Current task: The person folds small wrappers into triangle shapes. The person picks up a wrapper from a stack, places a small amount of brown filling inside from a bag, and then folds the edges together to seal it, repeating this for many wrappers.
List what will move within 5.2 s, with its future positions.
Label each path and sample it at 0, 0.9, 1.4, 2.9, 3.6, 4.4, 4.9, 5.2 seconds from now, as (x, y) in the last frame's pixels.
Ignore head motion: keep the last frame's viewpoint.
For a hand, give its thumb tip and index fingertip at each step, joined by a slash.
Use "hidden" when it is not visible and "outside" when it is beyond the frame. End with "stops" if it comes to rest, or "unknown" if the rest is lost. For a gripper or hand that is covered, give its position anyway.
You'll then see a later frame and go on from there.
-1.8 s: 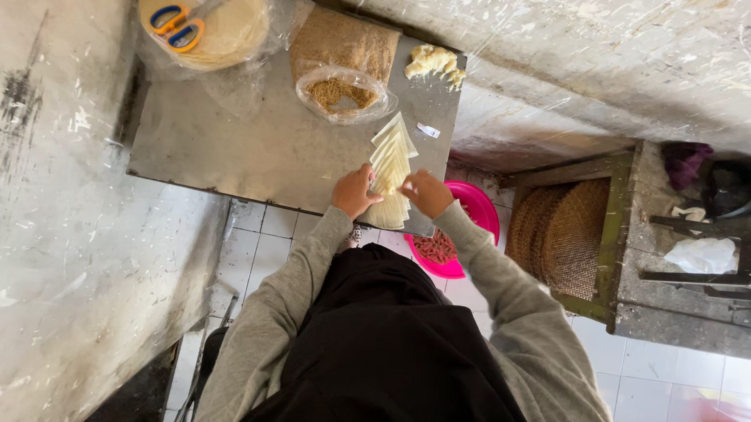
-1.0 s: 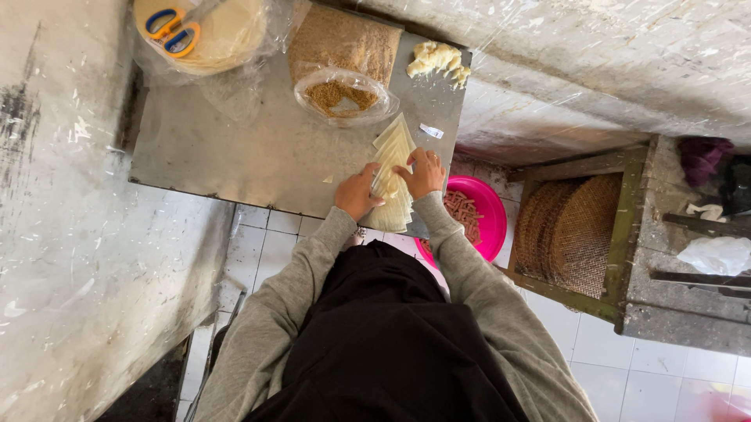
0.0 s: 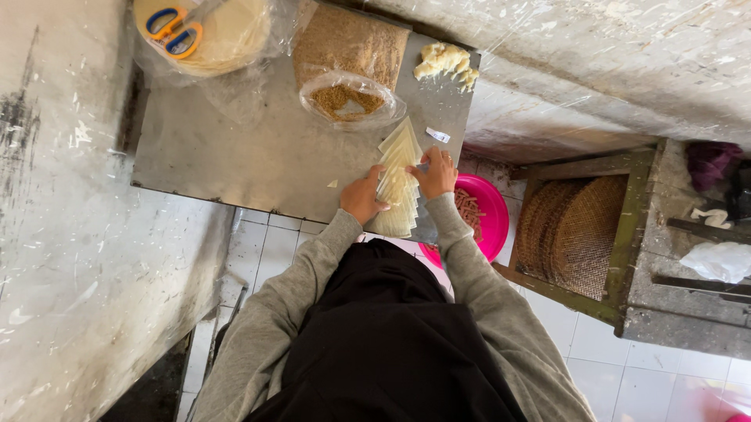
right hand: (408, 170)/(427, 163) (402, 163)/(422, 147) (401, 192)/(418, 177) (401, 158)/(422, 142) (437, 104)/(465, 94) (448, 101)/(469, 96) (403, 135)/(423, 116) (405, 144)/(426, 126)

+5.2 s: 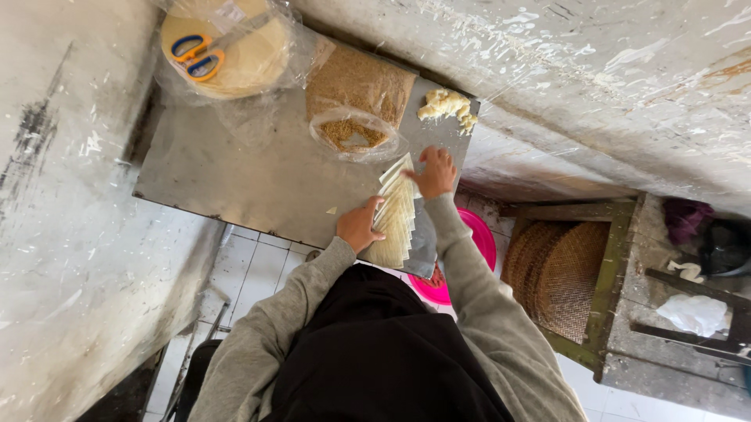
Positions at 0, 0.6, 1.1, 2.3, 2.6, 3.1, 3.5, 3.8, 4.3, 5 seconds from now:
right hand: (402, 176)/(423, 161) (400, 185)/(419, 163) (435, 123)/(456, 120) (400, 190)/(421, 157) (408, 191)/(428, 151) (458, 171)/(421, 184) (448, 202)/(422, 225) (421, 227)/(413, 238) (397, 181)/(416, 168) (404, 174)/(424, 169)

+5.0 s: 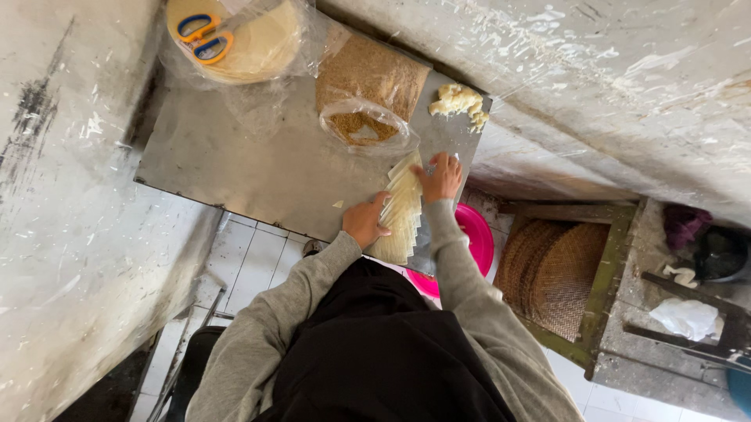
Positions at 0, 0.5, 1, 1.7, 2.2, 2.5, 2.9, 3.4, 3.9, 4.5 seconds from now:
right hand: (412, 169)/(432, 164) (413, 162)/(431, 150) (412, 185)/(430, 177) (411, 190)/(432, 180) (396, 231)/(413, 216) (398, 191)/(417, 176) (402, 162)/(423, 147) (398, 210)/(419, 203) (396, 239)/(425, 204) (402, 228)/(426, 212)

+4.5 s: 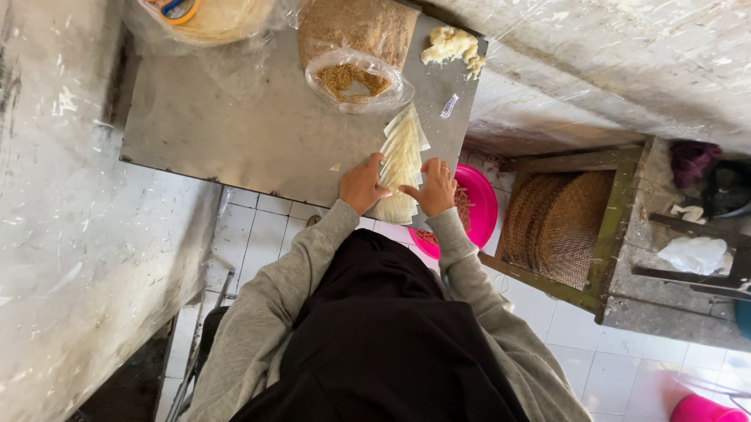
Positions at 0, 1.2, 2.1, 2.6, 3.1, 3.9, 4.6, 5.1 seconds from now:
small white plastic scoop: (449, 105) (449, 105) (449, 105) (449, 105) (449, 105) (449, 105) (425, 108) (339, 140)
pale triangular pastry wrapper: hidden hidden hidden hidden (398, 209) (392, 207) (351, 148) (337, 141)
left hand: (390, 194)/(382, 161) (391, 191)/(383, 163) (390, 200)/(381, 181) (390, 201)/(380, 182) (385, 198)/(379, 188) (373, 203)/(359, 190) (338, 146)/(346, 120) (333, 140)/(340, 138)
right hand: (402, 189)/(426, 171) (401, 179)/(432, 161) (413, 158)/(396, 121) (425, 163)/(400, 121) (424, 200)/(470, 170) (441, 163)/(445, 155) (439, 112)/(436, 107) (338, 122)/(346, 105)

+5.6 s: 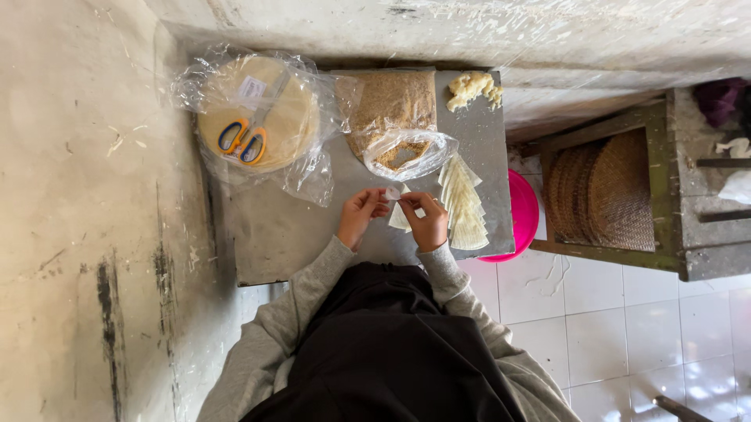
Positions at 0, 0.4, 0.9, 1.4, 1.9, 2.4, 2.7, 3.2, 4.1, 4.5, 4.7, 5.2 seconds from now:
small white plastic scoop: (393, 195) (386, 209) (423, 154) (407, 151) (414, 153) (425, 200) (413, 213) (428, 210) (435, 199) stops
left hand: (375, 192)/(385, 192) (378, 211)/(383, 207) (378, 218)/(375, 204) (388, 222)/(381, 211) (400, 215)/(392, 209) (402, 220)/(393, 215) (400, 220)/(393, 215) (395, 219)/(391, 213) (397, 238)/(391, 219) (397, 238)/(401, 226) (398, 234)/(399, 227) (398, 227)/(394, 224)
right hand: (401, 202)/(404, 196) (396, 217)/(393, 209) (433, 158)/(433, 154) (410, 150)/(411, 147) (413, 154)/(414, 149) (436, 204)/(437, 200) (426, 212)/(422, 212) (440, 211)/(437, 204) (417, 229)/(424, 223) (419, 230)/(424, 224) (412, 228)/(421, 219) (402, 235)/(408, 227)

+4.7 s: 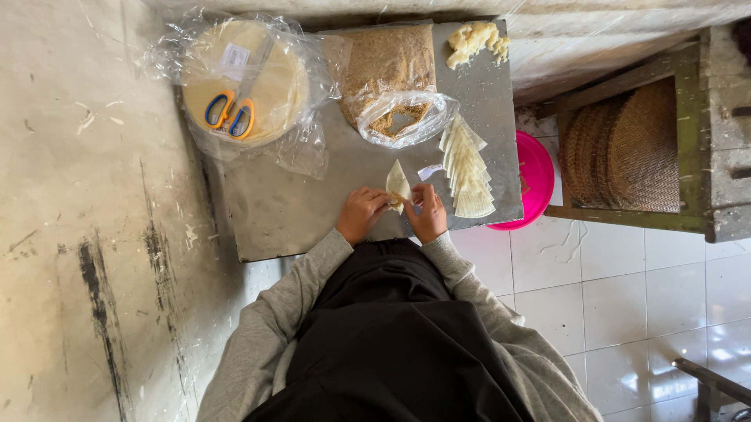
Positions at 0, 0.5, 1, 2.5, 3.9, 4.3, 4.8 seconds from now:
pale triangular pastry wrapper: (398, 186) (395, 186) (394, 185) (395, 177) (387, 174) (513, 175) hidden
left hand: (389, 208)/(390, 200) (388, 200)/(385, 197) (385, 194)/(384, 187) (391, 185)/(388, 182) (355, 184)/(345, 171) (459, 199)/(443, 203) (473, 206)/(463, 202)
right hand: (404, 201)/(414, 191) (393, 208)/(400, 200) (400, 195)/(401, 191) (405, 190)/(403, 186) (398, 185)/(388, 158) (511, 181)/(516, 175) (585, 147)/(594, 145)

